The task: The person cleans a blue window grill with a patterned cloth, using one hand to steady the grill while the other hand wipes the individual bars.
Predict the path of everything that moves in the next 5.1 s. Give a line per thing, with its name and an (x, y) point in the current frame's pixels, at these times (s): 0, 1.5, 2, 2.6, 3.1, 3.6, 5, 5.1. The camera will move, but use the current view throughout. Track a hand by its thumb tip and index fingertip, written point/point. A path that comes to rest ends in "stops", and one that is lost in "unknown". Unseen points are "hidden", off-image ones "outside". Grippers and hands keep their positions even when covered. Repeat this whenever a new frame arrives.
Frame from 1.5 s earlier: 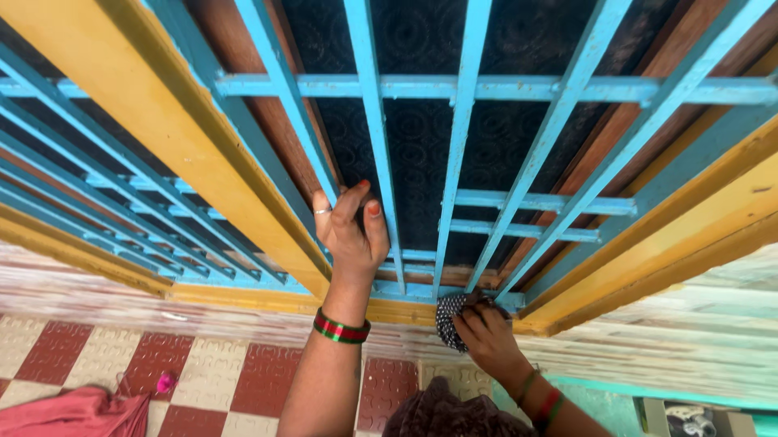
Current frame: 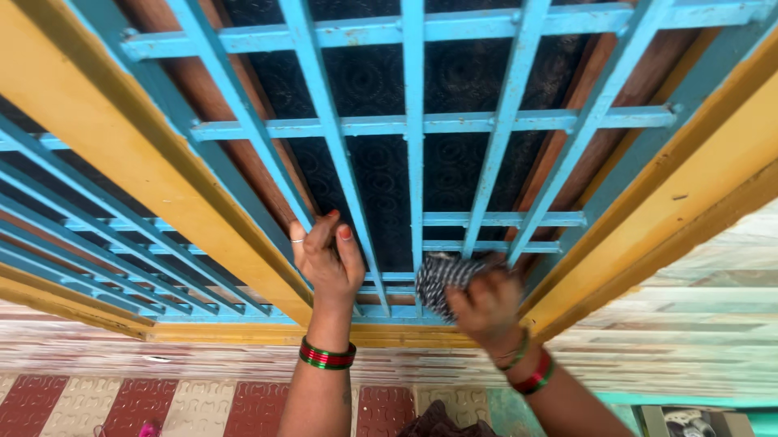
dark polka-dot cloth: (447, 282) (394, 327) (399, 287) (438, 279) (541, 144) (493, 282) (430, 240) (416, 178)
left hand: (344, 223)/(332, 216) (341, 226)/(346, 214) (337, 226)/(342, 216) (333, 227)/(338, 224) (330, 227)/(331, 233) (337, 244)/(334, 243) (342, 244)/(318, 233) (338, 246)/(310, 235)
right hand: (455, 293)/(459, 279) (409, 340)/(398, 321) (404, 290)/(396, 281) (451, 283)/(444, 281) (515, 174)/(559, 146) (486, 298)/(500, 276) (438, 258)/(443, 239) (426, 217)/(426, 194)

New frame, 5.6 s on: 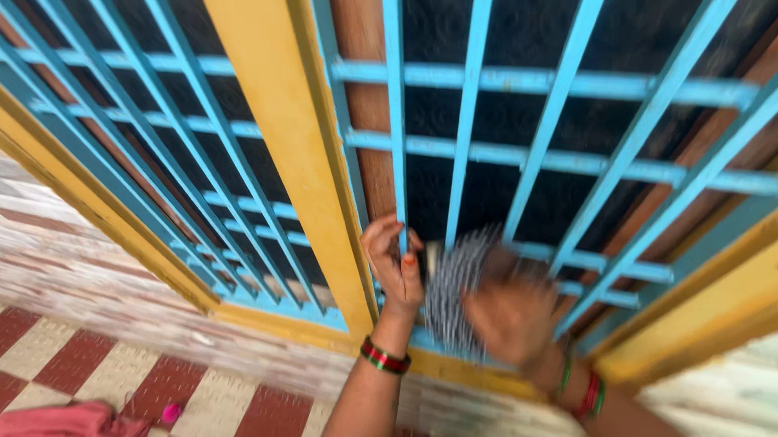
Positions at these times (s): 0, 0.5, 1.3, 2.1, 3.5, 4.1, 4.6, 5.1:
dark polka-dot cloth: (464, 289) (432, 275) (380, 271) (387, 300) (367, 276) (380, 305) (370, 321) (409, 309)
left hand: (409, 255)/(398, 222) (379, 255)/(393, 214) (339, 290)/(360, 254) (334, 312)/(348, 295) (343, 264)/(323, 242) (361, 269)/(323, 243) stops
right hand: (462, 303)/(459, 294) (428, 284)/(427, 280) (363, 283)/(377, 279) (372, 317)/(371, 291) (359, 310)/(363, 269) (377, 326)/(372, 294) (365, 351)/(363, 311) (396, 332)/(406, 290)

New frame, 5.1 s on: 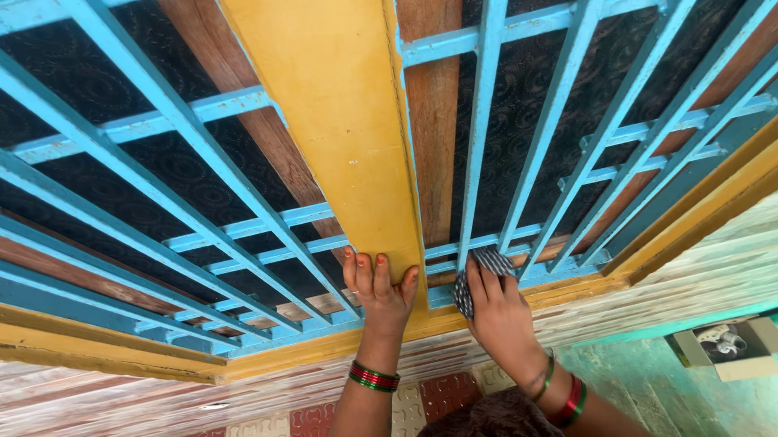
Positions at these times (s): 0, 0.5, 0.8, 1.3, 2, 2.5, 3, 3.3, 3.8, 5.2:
dark polka-dot cloth: (480, 277) (498, 289) (486, 268) (522, 262) (509, 306) (445, 320) (472, 302) (490, 295) (496, 254) (469, 121)
left hand: (417, 265)/(382, 256) (415, 269)/(381, 257) (414, 269)/(380, 257) (415, 269)/(382, 258) (430, 261)/(399, 256) (426, 261)/(395, 258) stops
right hand: (475, 306)/(471, 259) (487, 308)/(486, 269) (480, 308)/(476, 259) (506, 297)/(521, 242) (516, 317)/(507, 300) (455, 341)/(444, 327) (475, 328)/(471, 304) (493, 307)/(494, 290) (479, 274)/(471, 260) (447, 120)/(449, 88)

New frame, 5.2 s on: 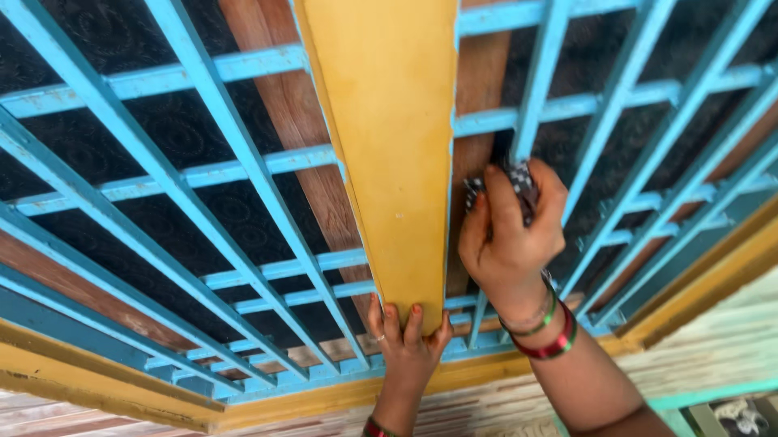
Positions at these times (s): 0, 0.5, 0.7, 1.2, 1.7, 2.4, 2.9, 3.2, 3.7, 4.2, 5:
dark polka-dot cloth: (508, 188) (488, 297) (539, 286) (606, 136) (531, 286) (599, 258) (567, 303) (588, 223) (564, 246) (533, 330) (519, 332)
right hand: (486, 185)/(492, 159) (475, 303)/(479, 288) (536, 305)/(543, 287) (587, 127)/(628, 112) (518, 284)/(539, 276) (571, 264)/(584, 257) (598, 310)/(618, 295) (604, 232)/(602, 234) (533, 239)/(574, 223) (519, 334)/(541, 327) (516, 338)/(520, 326)

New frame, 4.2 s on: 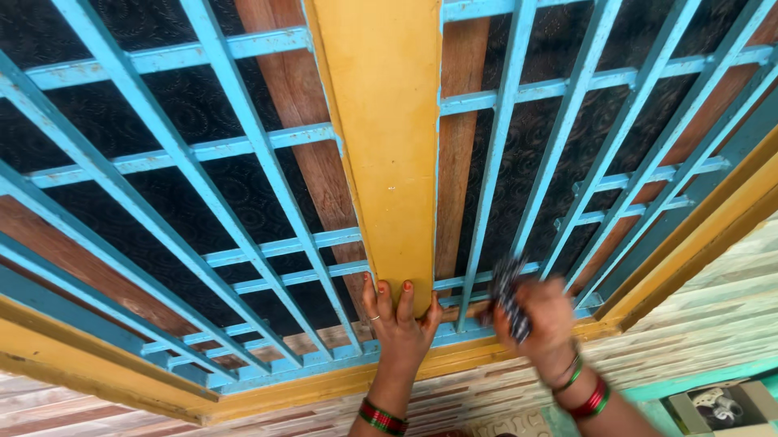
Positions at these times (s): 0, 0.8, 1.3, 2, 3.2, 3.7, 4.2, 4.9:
dark polka-dot cloth: (511, 297) (499, 303) (548, 259) (511, 362) (674, 244) outside (746, 79) outside
left hand: (434, 291)/(408, 282) (436, 298)/(410, 284) (438, 305)/(412, 290) (560, 383)/(504, 337) (700, 284)/(713, 226) outside (728, 108)/outside outside
right hand: (499, 303)/(517, 293) (497, 309)/(500, 297) (536, 267)/(552, 250) (604, 344)/(518, 316) outside/(705, 229) (770, 119)/(751, 120) (762, 128)/(751, 129) (693, 154)/(686, 140)

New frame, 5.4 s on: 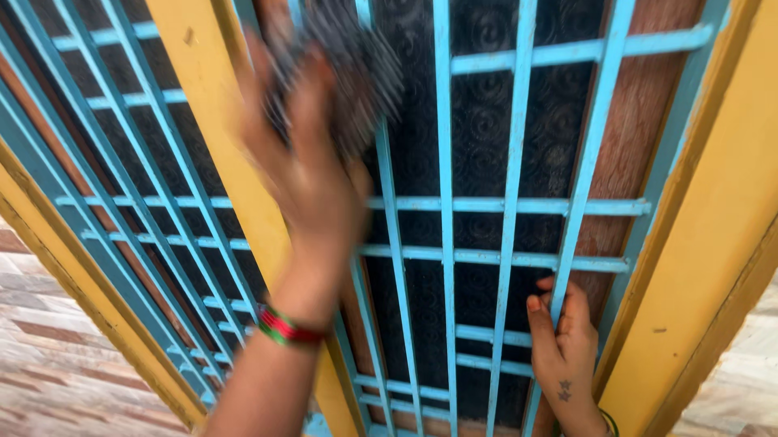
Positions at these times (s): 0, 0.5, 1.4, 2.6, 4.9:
dark polka-dot cloth: (340, 79) (364, 104) (401, 145) (363, 51) (400, 51)
left hand: (340, 129)/(329, 75) outside/(324, 7) (414, 162)/(428, 122) (339, 32)/(250, 9) (397, 17)/outside

